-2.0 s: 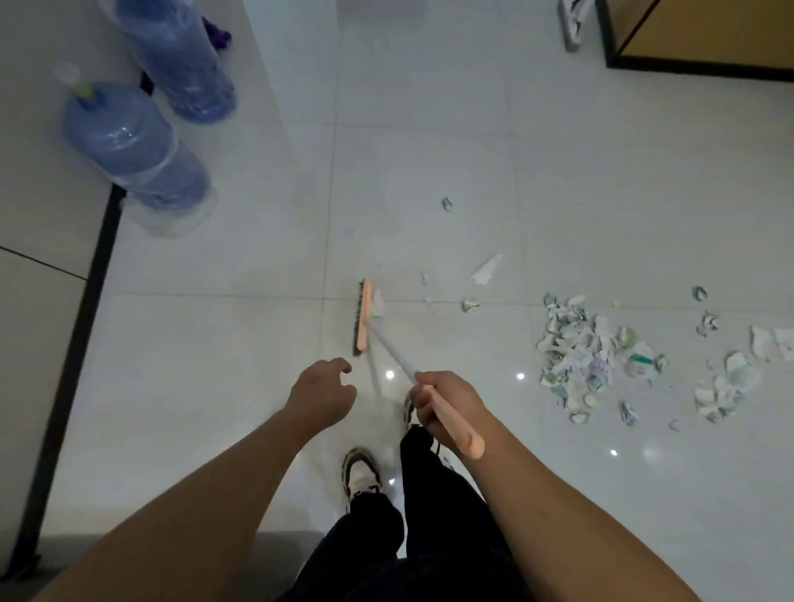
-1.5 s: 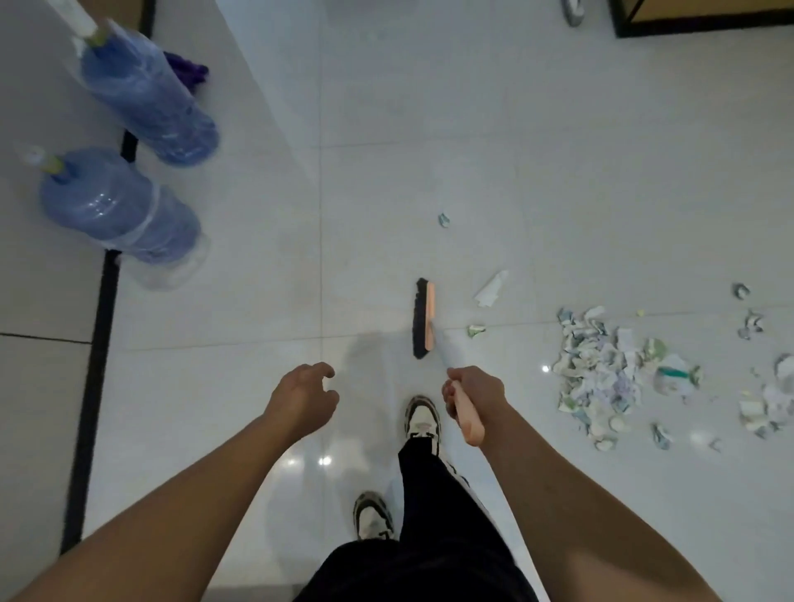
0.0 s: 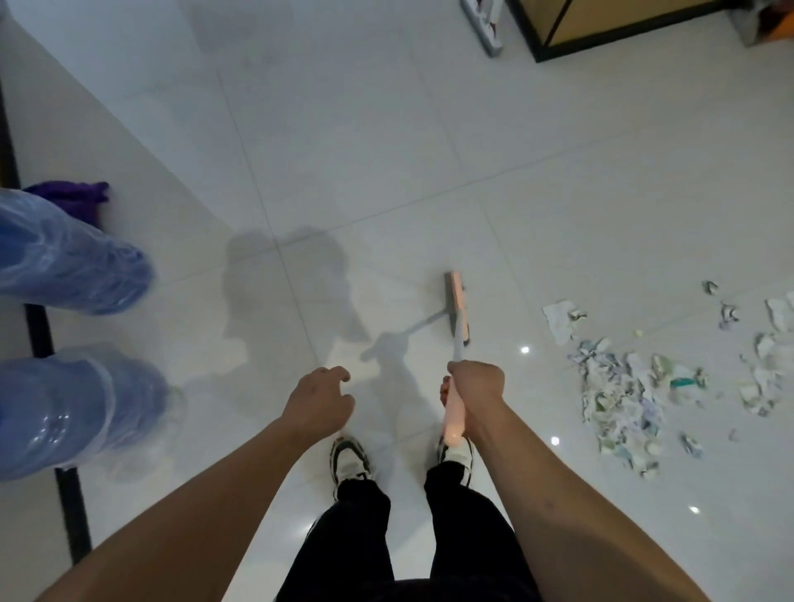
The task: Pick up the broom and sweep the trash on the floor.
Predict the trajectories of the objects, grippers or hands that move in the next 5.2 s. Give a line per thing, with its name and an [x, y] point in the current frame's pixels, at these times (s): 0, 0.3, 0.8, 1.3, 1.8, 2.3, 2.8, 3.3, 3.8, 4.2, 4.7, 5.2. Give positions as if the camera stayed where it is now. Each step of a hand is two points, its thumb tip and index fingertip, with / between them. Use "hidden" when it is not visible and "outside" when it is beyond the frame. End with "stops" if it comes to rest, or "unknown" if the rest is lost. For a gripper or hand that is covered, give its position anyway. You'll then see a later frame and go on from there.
peach broom with white shaft: [459, 345] [492, 322] [682, 302] outside outside outside outside outside outside outside outside outside
pile of paper scraps: [627, 400] [627, 400] [627, 400] [627, 400] [627, 400] outside outside outside [738, 366] stops
left hand: [345, 394]/[345, 375] [414, 343]/[409, 326] [578, 277]/[574, 264] [721, 256]/[717, 254] outside outside/[793, 230] outside outside outside outside outside outside
right hand: [446, 373]/[443, 371] [493, 337]/[498, 341] [664, 326]/[666, 324] outside outside/[793, 357] outside outside outside outside outside outside outside

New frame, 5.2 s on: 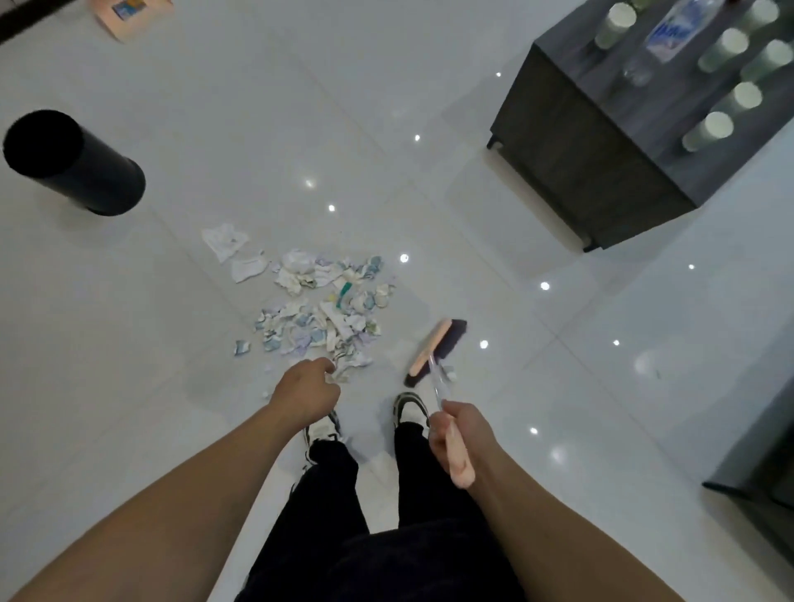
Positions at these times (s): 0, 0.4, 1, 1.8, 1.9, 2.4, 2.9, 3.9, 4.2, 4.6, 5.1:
peach broom with white shaft: [439, 387] [482, 348] [527, 509] [285, 465] [264, 434] [184, 233] [245, 243] [368, 344] [413, 223] [428, 36] outside
left hand: [329, 385]/[332, 365] [411, 374]/[411, 352] [414, 427]/[421, 403] [158, 465]/[171, 429] [137, 452]/[151, 415] [157, 386]/[154, 371] [206, 391]/[200, 380] [285, 462]/[270, 438] [321, 345]/[304, 327] [372, 89]/[355, 80] outside
right hand: [440, 407]/[446, 415] [481, 387]/[481, 379] [497, 530]/[497, 530] [293, 512]/[296, 512] [275, 478]/[277, 479] [222, 262]/[217, 257] [295, 253]/[293, 255] [438, 353]/[433, 361] [456, 252]/[451, 257] [464, 66]/[473, 63] outside

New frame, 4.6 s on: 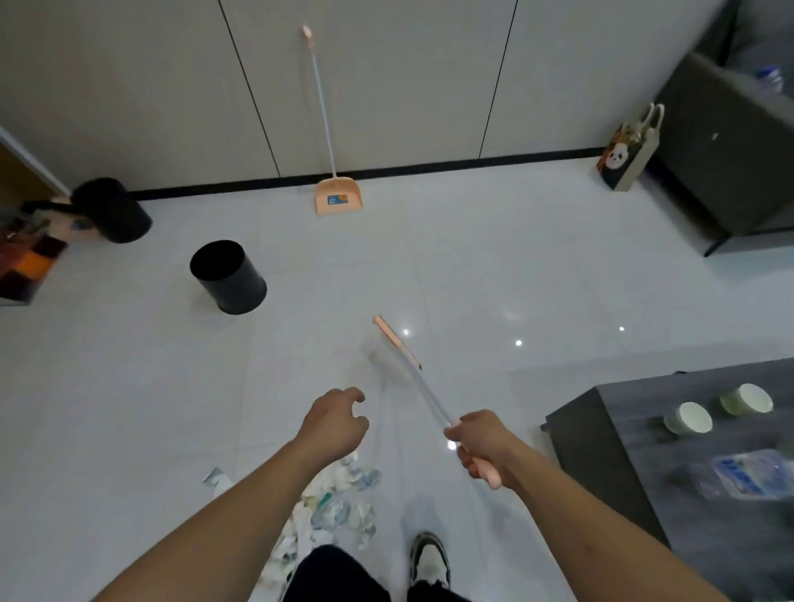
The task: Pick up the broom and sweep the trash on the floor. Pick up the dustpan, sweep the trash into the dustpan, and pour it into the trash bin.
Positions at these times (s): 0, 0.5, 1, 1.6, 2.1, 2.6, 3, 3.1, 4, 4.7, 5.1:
peach broom with white shaft: [431, 397] [441, 228] [399, 126] [362, 77] [337, 87] [324, 115] [291, 195] [276, 217] [197, 415] [216, 460] [298, 397]
peach long-handled dustpan: [337, 195] [337, 195] [337, 195] [337, 195] [336, 195] [344, 198] [392, 272] [404, 303] [401, 444] [397, 457] [398, 456]
pile of paper scraps: [320, 511] [320, 511] [320, 511] [320, 511] [320, 511] [320, 511] [320, 511] [320, 511] [320, 511] [301, 510] [317, 485]
left hand: [359, 416]/[361, 394] [386, 233]/[385, 225] [333, 122]/[332, 118] [297, 47]/[300, 43] [305, 41]/[309, 46] [349, 64]/[349, 66] [343, 143]/[360, 136] [344, 162]/[360, 157] [402, 360]/[400, 369] [378, 446]/[376, 462] [409, 429]/[404, 440]
right hand: [449, 437]/[457, 441] [458, 251]/[460, 256] [403, 137]/[407, 143] [364, 79]/[365, 85] [324, 94]/[323, 97] [310, 116]/[313, 122] [275, 188]/[276, 194] [265, 206]/[266, 211] [215, 377]/[217, 382] [217, 408]/[218, 413] [277, 352]/[283, 353]

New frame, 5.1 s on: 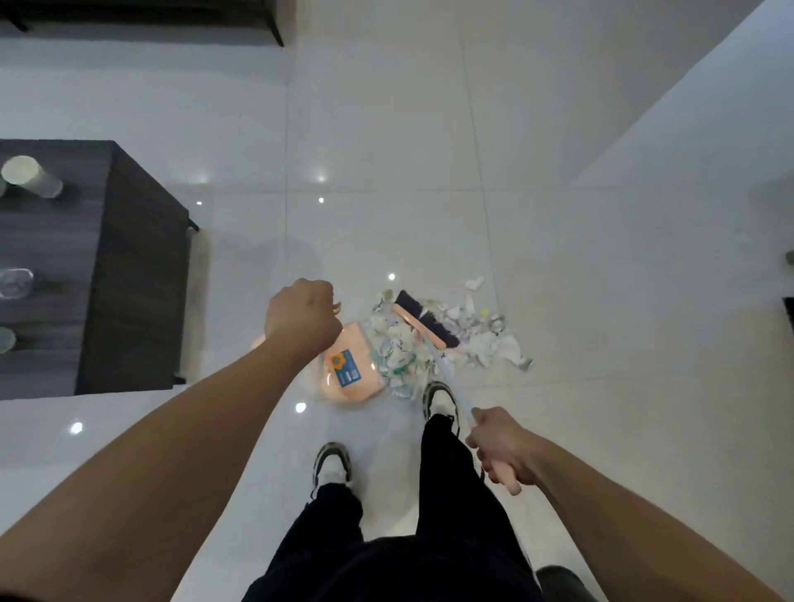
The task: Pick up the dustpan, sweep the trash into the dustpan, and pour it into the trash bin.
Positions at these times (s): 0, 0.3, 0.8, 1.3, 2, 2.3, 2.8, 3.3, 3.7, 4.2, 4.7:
peach broom with white shaft: [449, 379] [389, 421] [497, 420] [554, 463] [432, 503] [447, 534] outside outside outside outside outside
peach long-handled dustpan: [349, 365] [327, 384] [367, 390] [447, 401] [398, 409] [387, 423] [407, 518] [449, 566] outside outside outside
pile of paper scraps: [428, 344] [411, 357] [409, 361] [439, 365] [417, 365] [416, 360] [450, 354] [503, 370] [549, 440] outside outside
left hand: [317, 316]/[325, 309] [284, 349]/[297, 340] [317, 368]/[327, 365] [417, 373]/[427, 369] [380, 373]/[369, 358] [359, 379]/[348, 369] [330, 496]/[302, 491] [401, 525]/[371, 500] [494, 598]/[460, 562] outside outside
right hand: [482, 439]/[474, 438] [419, 492]/[405, 479] [495, 479]/[505, 457] [541, 516]/[540, 512] [428, 580]/[436, 554] outside/[445, 581] outside outside outside outside outside

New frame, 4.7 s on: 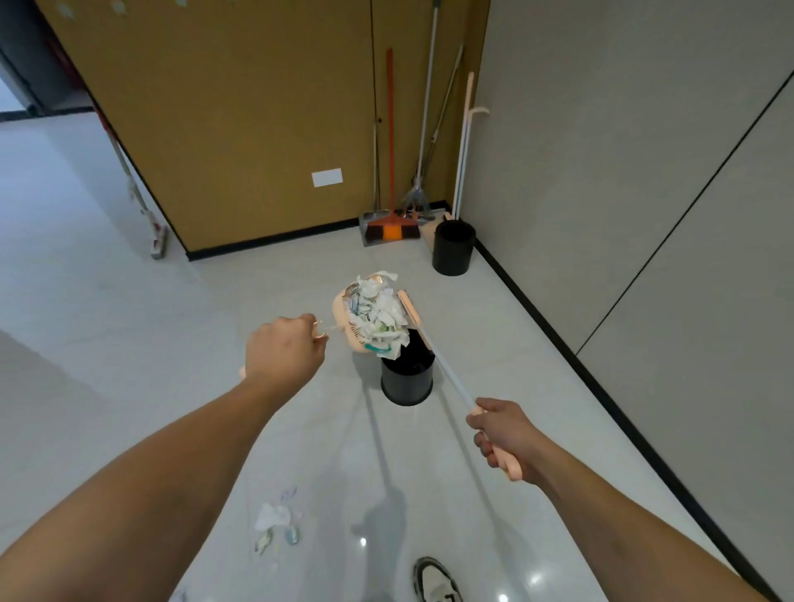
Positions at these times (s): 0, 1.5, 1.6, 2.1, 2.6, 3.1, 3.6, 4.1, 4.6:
peach broom with white shaft: [452, 377] [479, 398] [480, 398] [486, 393] [499, 394] [467, 360] [490, 387] [486, 382] [496, 385]
peach long-handled dustpan: [367, 317] [397, 327] [397, 328] [394, 328] [389, 331] [381, 334] [376, 343] [389, 312] [393, 324]
pile of paper scraps: [376, 315] [393, 335] [394, 335] [391, 333] [387, 338] [385, 343] [382, 347] [388, 322] [396, 354]
left hand: [319, 332]/[306, 340] [360, 336]/[354, 342] [361, 337]/[355, 344] [361, 338]/[358, 339] [352, 340]/[351, 342] [342, 347]/[339, 348] [335, 351]/[332, 353] [345, 344]/[345, 341] [355, 365]/[361, 359]
right hand: [473, 421]/[477, 402] [534, 483]/[512, 440] [534, 483]/[513, 442] [541, 482]/[518, 449] [539, 476]/[536, 473] [508, 436]/[497, 431] [527, 461]/[519, 452] [522, 458]/[520, 454] [531, 459]/[532, 457]

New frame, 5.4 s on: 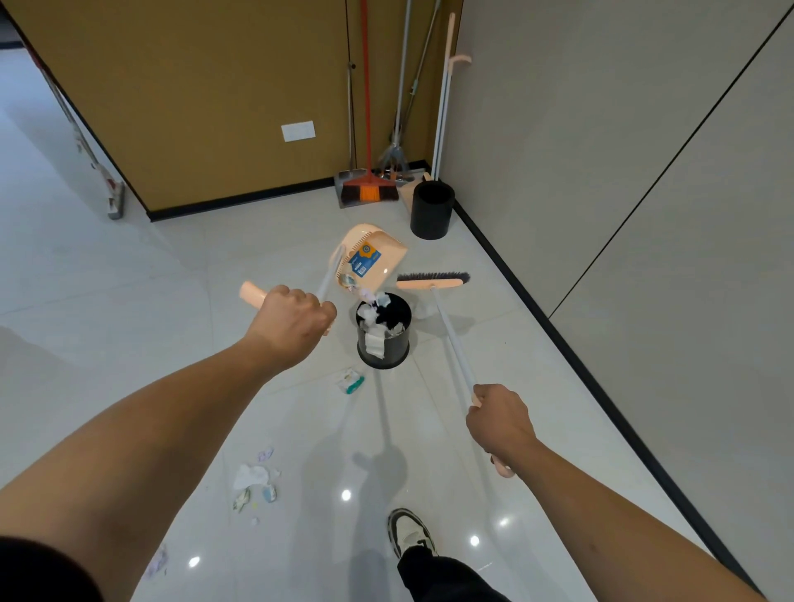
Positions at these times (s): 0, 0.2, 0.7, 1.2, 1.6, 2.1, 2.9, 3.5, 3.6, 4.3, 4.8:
peach broom with white shaft: [455, 348] [454, 347] [456, 351] [457, 384] [429, 408] [415, 395] [397, 419] [416, 410] [425, 405] [458, 275] [481, 255]
peach long-handled dustpan: [368, 259] [370, 262] [365, 262] [284, 323] [300, 378] [328, 393] [299, 421] [296, 452] [303, 449] [423, 352] [462, 308]
left hand: [306, 314]/[314, 314] [312, 316]/[317, 315] [305, 317]/[311, 318] [247, 348]/[252, 351] [246, 373]/[238, 380] [272, 393]/[266, 401] [241, 403]/[238, 404] [240, 420]/[236, 421] [249, 420]/[246, 421] [366, 348]/[361, 354] [418, 319]/[419, 328]
right hand: [489, 418]/[486, 415] [488, 420]/[486, 412] [492, 425]/[488, 416] [479, 446]/[472, 438] [451, 447]/[445, 446] [434, 437]/[425, 434] [428, 484]/[423, 464] [439, 476]/[438, 452] [450, 471]/[451, 450] [487, 307]/[481, 307] [503, 275]/[496, 277]

